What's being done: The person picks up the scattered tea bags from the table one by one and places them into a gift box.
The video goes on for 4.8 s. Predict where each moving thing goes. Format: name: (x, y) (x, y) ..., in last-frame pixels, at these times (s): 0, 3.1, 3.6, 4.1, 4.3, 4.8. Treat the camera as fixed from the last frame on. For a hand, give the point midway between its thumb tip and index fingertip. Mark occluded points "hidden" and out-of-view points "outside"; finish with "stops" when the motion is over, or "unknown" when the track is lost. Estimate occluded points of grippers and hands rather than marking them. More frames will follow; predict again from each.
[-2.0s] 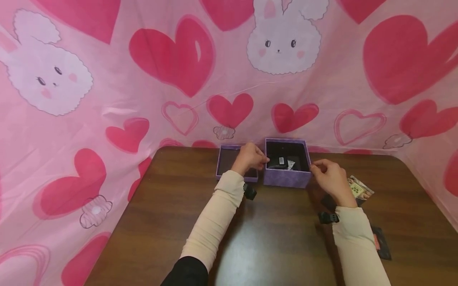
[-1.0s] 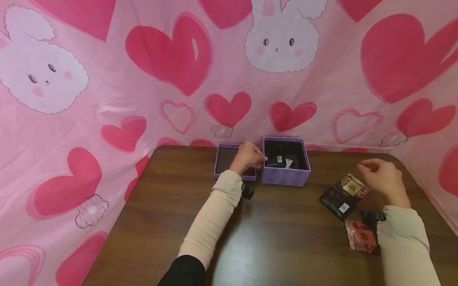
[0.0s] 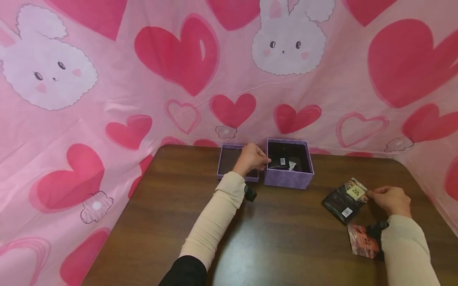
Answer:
tea bag with yellow label: (354, 192) hidden hidden (363, 189) (365, 183) (350, 172)

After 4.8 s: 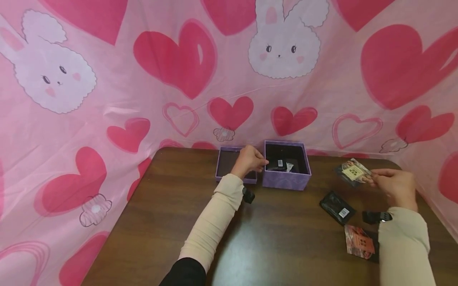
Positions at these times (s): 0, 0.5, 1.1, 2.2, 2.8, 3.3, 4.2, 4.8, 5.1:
tea bag with yellow label: (346, 173) (332, 162) (301, 156) (281, 165) stops

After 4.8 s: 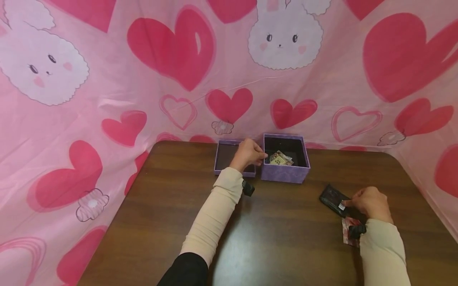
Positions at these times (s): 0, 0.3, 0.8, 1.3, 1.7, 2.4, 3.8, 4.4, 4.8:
black tea bag with barcode: (336, 200) (336, 200) (340, 201) (343, 196) (348, 187) (340, 171) (291, 148) (283, 157) (283, 157)
right hand: (351, 206) (353, 207) (360, 202) (368, 197) (370, 188) (360, 170) (312, 142) (313, 146) (321, 149)

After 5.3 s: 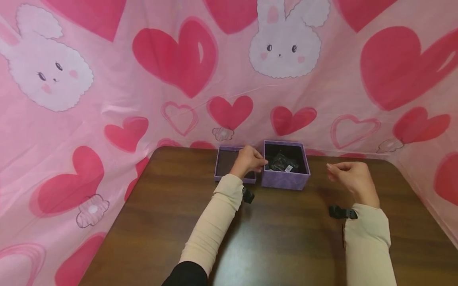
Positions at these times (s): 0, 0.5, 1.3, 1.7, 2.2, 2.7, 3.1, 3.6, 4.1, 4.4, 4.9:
tea bag with orange label: (364, 243) (364, 243) (364, 243) (358, 239) (357, 237) (358, 237) (356, 238) (355, 234) (357, 224) (358, 218) (348, 196)
right hand: (331, 169) (355, 194) (381, 233) (379, 237) (379, 236) (380, 242) (379, 238) (383, 233) (389, 223) (388, 214) (372, 191)

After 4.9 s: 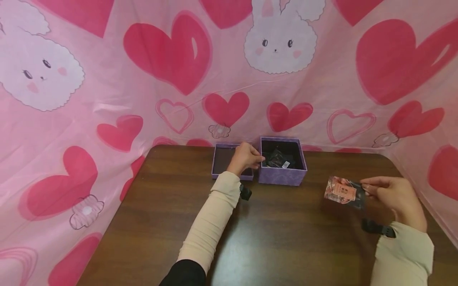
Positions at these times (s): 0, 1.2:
tea bag with orange label: (345, 192) (304, 155)
right hand: (368, 186) (323, 150)

